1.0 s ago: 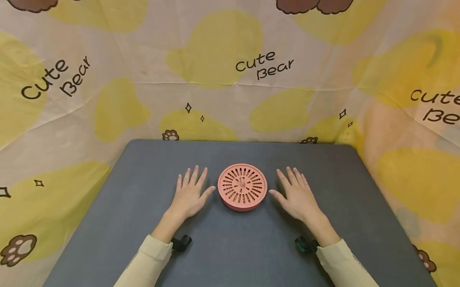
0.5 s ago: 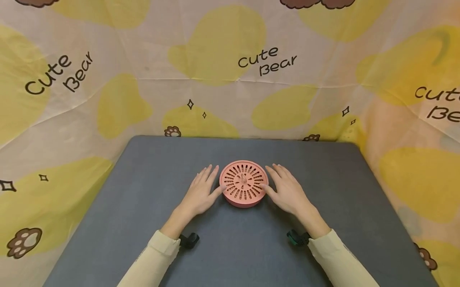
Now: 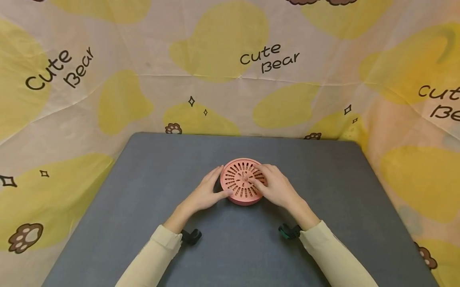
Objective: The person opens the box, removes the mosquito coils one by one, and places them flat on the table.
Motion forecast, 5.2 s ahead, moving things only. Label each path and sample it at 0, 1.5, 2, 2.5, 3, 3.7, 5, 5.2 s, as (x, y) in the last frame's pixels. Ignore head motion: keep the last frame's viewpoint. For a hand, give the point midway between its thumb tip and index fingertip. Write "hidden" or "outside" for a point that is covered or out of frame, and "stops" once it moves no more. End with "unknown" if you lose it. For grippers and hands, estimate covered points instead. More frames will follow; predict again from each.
pink slotted round lid: (244, 179) (243, 179) (246, 178) (256, 176) (273, 174) (289, 170) (287, 161) (287, 161)
right hand: (250, 174) (238, 174) (240, 173) (251, 171) (267, 169) (285, 164) (284, 154) (285, 154)

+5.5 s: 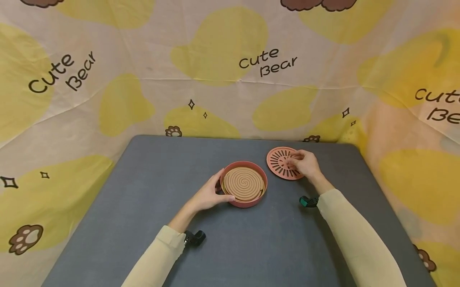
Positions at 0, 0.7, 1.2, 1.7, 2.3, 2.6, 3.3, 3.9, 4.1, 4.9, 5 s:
right hand: (287, 156) (284, 158) (271, 162) (257, 165) (243, 169) (240, 170) (238, 173) (240, 168) (242, 168) (246, 166) (248, 164)

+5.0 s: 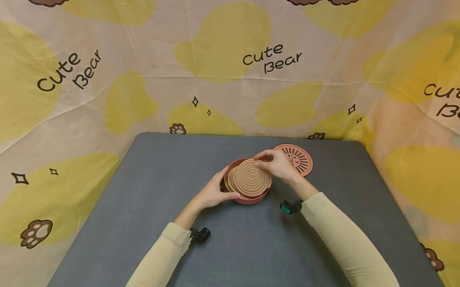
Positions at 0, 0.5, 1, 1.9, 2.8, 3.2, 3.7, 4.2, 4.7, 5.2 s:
tan spiral mosquito coil: (252, 177) (266, 172) (287, 171) (324, 166) (330, 175) stops
right hand: (252, 162) (268, 157) (290, 156) (331, 154) (339, 169) (335, 166) (313, 157) (291, 158) (271, 159) (255, 164)

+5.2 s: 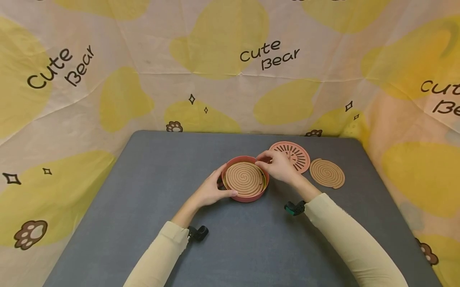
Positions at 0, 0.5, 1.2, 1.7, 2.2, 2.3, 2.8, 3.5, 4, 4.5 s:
tan spiral mosquito coil: (245, 179) (245, 179) (245, 179) (244, 179) (244, 178) (245, 178) (245, 177) (248, 173) (265, 168) (287, 170)
right hand: (253, 162) (242, 164) (236, 166) (236, 167) (239, 161) (239, 161) (242, 162) (247, 157) (266, 153) (290, 155)

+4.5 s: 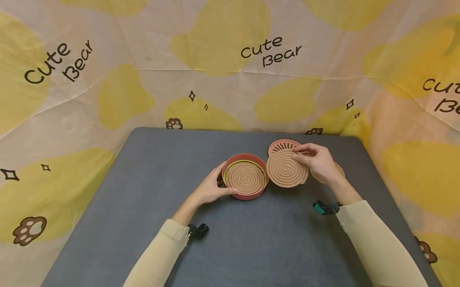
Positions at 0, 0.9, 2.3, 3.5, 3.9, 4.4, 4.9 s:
tan spiral mosquito coil: (287, 168) (297, 187) (294, 189) stops
right hand: (291, 153) (300, 172) (286, 164) (249, 160) (242, 163) (236, 166) (236, 167)

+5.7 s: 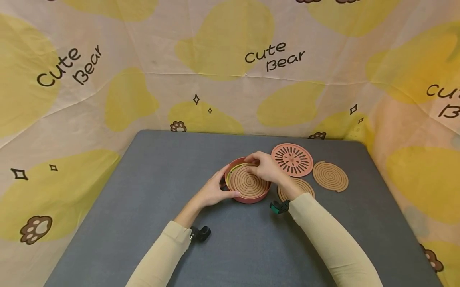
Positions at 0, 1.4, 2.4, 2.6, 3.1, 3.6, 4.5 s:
tan spiral mosquito coil: (249, 181) (254, 175) (306, 175) (318, 177) (344, 185) (362, 199) (362, 203)
right hand: (243, 166) (250, 159) (308, 158) (319, 161) (348, 170) (368, 184) (362, 181)

